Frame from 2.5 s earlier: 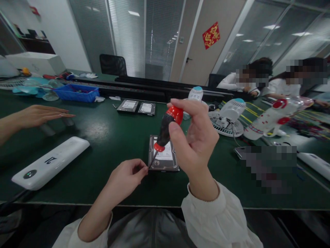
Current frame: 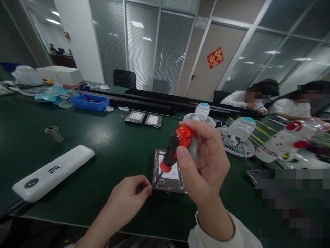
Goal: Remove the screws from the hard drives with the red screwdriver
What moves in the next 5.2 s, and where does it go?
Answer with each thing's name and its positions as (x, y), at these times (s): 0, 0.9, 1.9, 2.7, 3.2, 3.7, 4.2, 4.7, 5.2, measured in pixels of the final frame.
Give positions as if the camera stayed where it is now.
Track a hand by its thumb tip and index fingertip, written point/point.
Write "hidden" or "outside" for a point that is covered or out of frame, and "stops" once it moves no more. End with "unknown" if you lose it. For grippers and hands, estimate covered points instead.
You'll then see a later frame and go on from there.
right hand: (178, 151)/(185, 124) (179, 149)/(184, 119) (170, 147)/(178, 122) (177, 146)/(179, 118) (172, 143)/(174, 115) (164, 143)/(172, 118) (166, 145)/(174, 118) (164, 149)/(179, 113) (172, 149)/(178, 118)

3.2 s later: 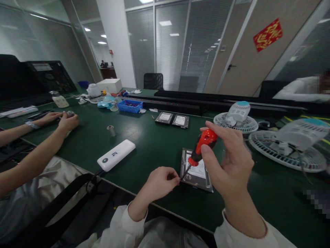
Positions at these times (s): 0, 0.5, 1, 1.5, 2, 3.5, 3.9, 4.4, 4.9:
red and black screwdriver: (199, 150) (199, 150) (200, 150) (198, 151) (202, 151) (209, 147) (208, 148) (207, 156) (202, 154)
right hand: (202, 145)/(204, 123) (194, 144)/(203, 124) (196, 146)/(204, 125) (194, 149)/(209, 121) (201, 150)/(208, 125) (195, 150)/(205, 126) (194, 151)/(202, 125) (204, 149)/(205, 129) (200, 148)/(192, 131)

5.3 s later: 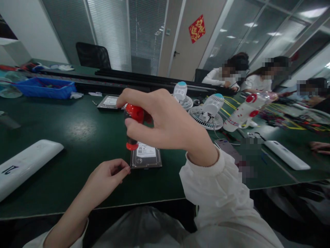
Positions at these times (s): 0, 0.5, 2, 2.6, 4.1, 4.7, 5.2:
right hand: (123, 120)/(120, 113) (124, 119)/(124, 112) (124, 125)/(115, 107) (118, 122)/(121, 112) (121, 121)/(134, 112) (127, 122)/(122, 113) (121, 124)/(130, 113)

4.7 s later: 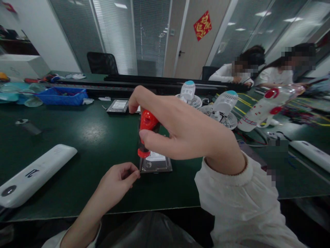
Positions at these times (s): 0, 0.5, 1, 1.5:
right hand: (136, 127)/(131, 118) (130, 130)/(139, 118) (134, 131)/(140, 122) (134, 132)/(135, 119)

